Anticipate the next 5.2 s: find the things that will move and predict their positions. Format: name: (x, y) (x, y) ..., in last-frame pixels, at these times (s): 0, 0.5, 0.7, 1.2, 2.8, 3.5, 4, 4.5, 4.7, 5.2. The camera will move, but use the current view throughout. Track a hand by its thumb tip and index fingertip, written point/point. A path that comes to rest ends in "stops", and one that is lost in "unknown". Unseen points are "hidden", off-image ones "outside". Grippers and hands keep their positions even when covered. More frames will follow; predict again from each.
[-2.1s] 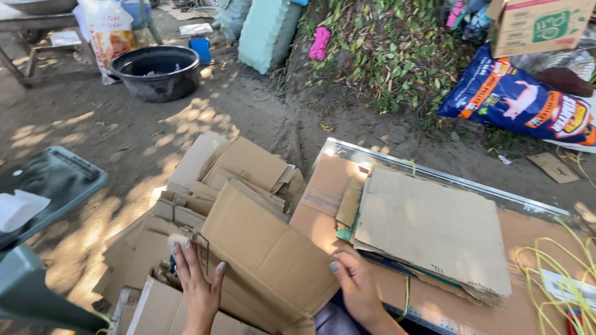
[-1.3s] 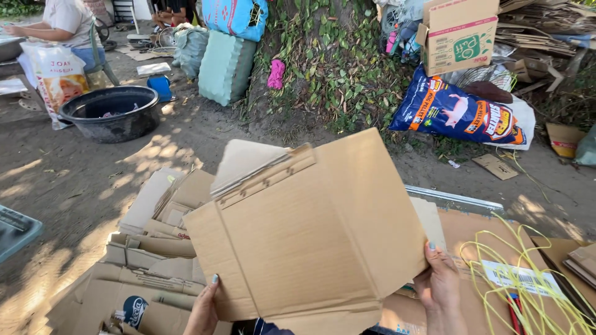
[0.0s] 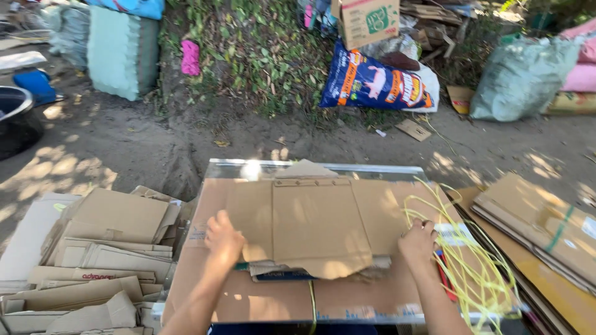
left hand: (240, 234)/(225, 217) (292, 234)/(285, 221) (293, 233)/(285, 220) (248, 276)/(247, 263) outside outside outside outside outside outside
right hand: (404, 234)/(413, 223) (339, 233)/(343, 219) (340, 232)/(344, 218) (345, 231)/(348, 222) outside outside outside outside (211, 278)/(200, 265) (349, 209)/(344, 196)

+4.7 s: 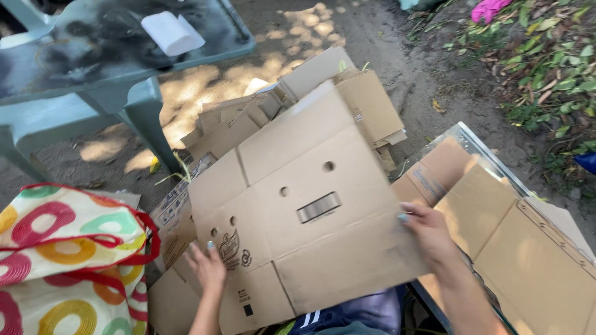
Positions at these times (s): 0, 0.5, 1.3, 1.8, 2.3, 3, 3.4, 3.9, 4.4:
flattened Delight cardboard box with holes: (293, 209) (540, 251) outside outside (559, 293) outside outside (577, 286) (585, 287)
left hand: (212, 244)/(193, 243) (298, 177)/(290, 170) (453, 174)/(432, 166) (411, 203)/(411, 186) (476, 239)/(492, 230) (471, 246)/(484, 233) (472, 239)/(489, 225) (476, 240)/(487, 229) (475, 245)/(488, 238)
right hand: (404, 222)/(401, 205) (593, 319)/outside outside outside/(513, 322) (488, 235)/(496, 222) (531, 209)/(530, 211) (499, 238)/(501, 249) (488, 239)/(487, 239) (493, 250)/(484, 245)

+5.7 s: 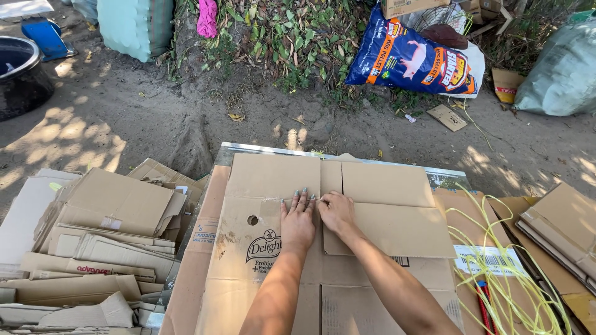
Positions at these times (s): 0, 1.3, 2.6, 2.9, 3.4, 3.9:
left hand: (308, 218)/(315, 199) (305, 214)/(304, 202) (313, 206)/(302, 194) (312, 207)/(302, 195) (311, 210)/(301, 201) (316, 207)/(327, 188)
right hand: (323, 204)/(320, 207) (314, 193)/(324, 207) (321, 195)/(322, 208) (322, 195)/(324, 211) (319, 209)/(327, 210) (327, 194)/(332, 205)

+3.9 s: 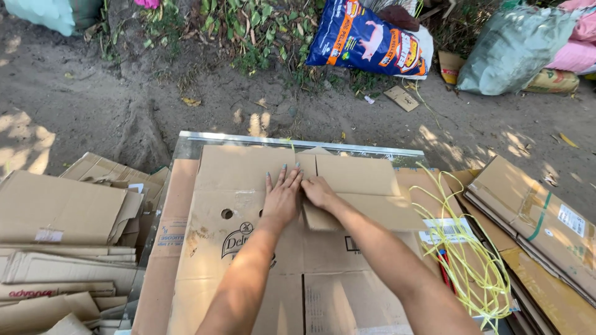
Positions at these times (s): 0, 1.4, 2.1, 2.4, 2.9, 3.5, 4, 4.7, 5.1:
flattened Delight cardboard box with holes: (303, 240) (296, 254) (287, 257) (289, 259) (309, 261) (296, 262) (292, 261) (310, 260) (315, 262)
left hand: (291, 194)/(300, 174) (297, 193)/(293, 195) (291, 196)/(289, 200) (290, 195)/(289, 197) (300, 203)/(289, 198) (295, 194)/(282, 172) (301, 193)/(275, 167) (270, 176)/(254, 153) (202, 140)/(191, 130)
right hand: (301, 181)/(306, 191) (304, 193)/(311, 206) (307, 197)/(315, 214) (315, 199)/(323, 220) (420, 149)/(399, 169) (277, 290)/(310, 248) (290, 285)/(291, 242) (329, 262)/(335, 239) (426, 238)/(421, 208)

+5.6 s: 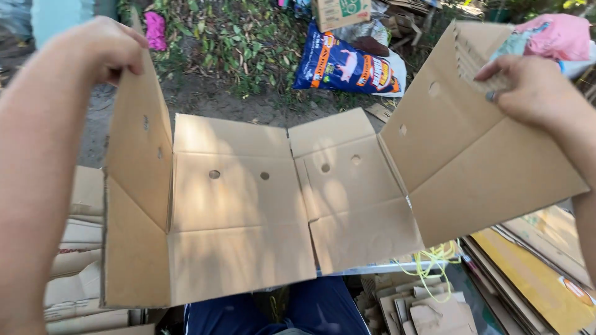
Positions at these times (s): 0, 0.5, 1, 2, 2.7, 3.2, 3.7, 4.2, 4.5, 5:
flattened Delight cardboard box with holes: (298, 191) (400, 166) (335, 202) (331, 211) (329, 213) stops
left hand: (137, 70)/(152, 50) (215, 80)/(222, 45) (206, 164)/(211, 139) (274, 180)/(274, 175) (289, 192)/(291, 177) stops
right hand: (510, 100)/(486, 80) outside (470, 157)/(467, 145) (301, 191)/(295, 172) (295, 182)/(295, 152) (294, 181)/(294, 153) (298, 184)/(291, 154) (294, 181)/(296, 148) (296, 176)/(300, 150) (299, 181)/(300, 161)

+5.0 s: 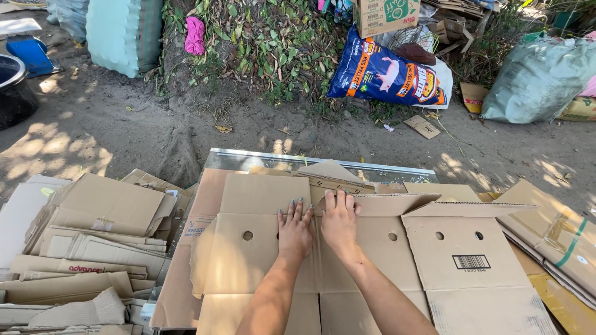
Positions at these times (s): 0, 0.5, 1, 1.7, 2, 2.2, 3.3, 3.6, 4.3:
flattened Delight cardboard box with holes: (356, 255) (356, 255) (357, 257) (356, 257) (351, 264) (353, 267) (355, 264) (357, 271) (359, 279)
left hand: (311, 225)/(311, 208) (311, 225)/(311, 207) (310, 226)/(311, 207) (309, 228)/(311, 210) (306, 211)/(307, 194) (298, 185)/(296, 170) (323, 179)/(309, 179) (317, 185)/(310, 182) (322, 223)/(315, 223)
right hand: (325, 214)/(328, 192) (325, 218)/(327, 196) (326, 218)/(327, 199) (329, 211)/(325, 198) (331, 205)/(330, 192) (333, 204)/(333, 193) (313, 223)/(320, 230) (317, 237)/(325, 238) (315, 245)/(328, 242)

